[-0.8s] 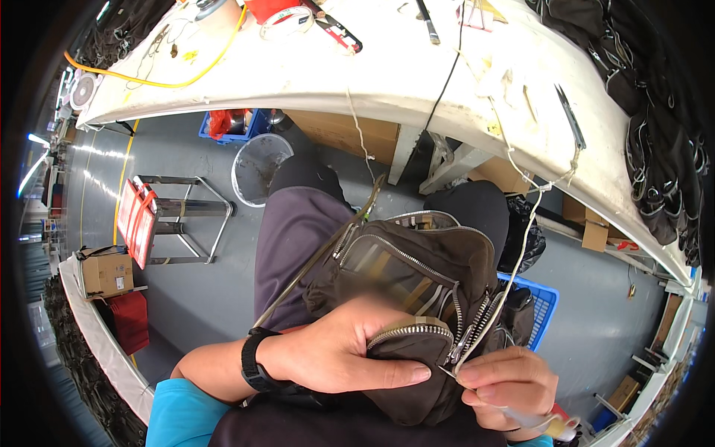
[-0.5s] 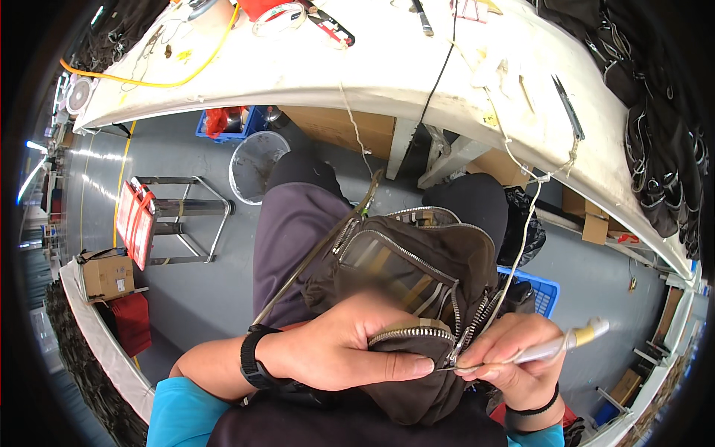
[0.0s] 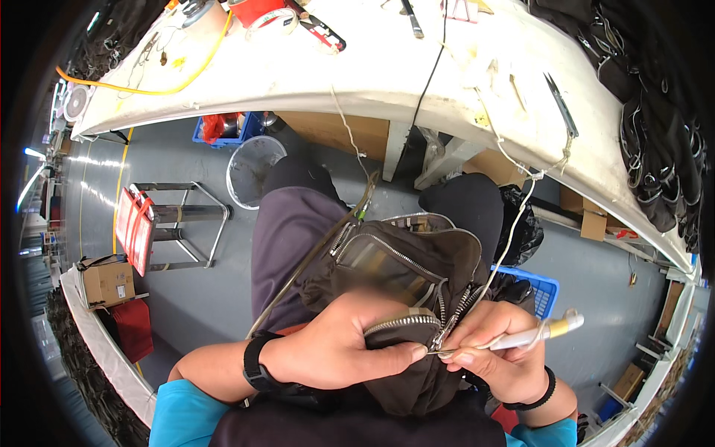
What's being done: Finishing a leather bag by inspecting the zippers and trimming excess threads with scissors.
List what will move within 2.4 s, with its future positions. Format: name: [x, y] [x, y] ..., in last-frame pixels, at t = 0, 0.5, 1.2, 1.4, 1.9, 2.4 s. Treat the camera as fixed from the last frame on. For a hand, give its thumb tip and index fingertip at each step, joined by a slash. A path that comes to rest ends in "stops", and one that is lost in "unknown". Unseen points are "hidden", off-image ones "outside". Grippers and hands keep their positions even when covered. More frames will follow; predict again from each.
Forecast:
dark brown zippered bag: [402, 302] [409, 308] [402, 321] [420, 330] [439, 305] [440, 297]
white corded pen-shaped tool: [525, 336] [617, 156] [589, 132] stops
left hand: [423, 358]/[431, 340] [414, 344]/[431, 333] [429, 353]/[443, 328] [383, 389]/[418, 353] [443, 269]/[460, 264] [418, 246]/[380, 250]
right hand: [462, 359]/[477, 340] [606, 130]/[607, 127] [441, 354]/[452, 286] [436, 334]/[465, 316] [486, 223]/[460, 238] [524, 244]/[484, 248]

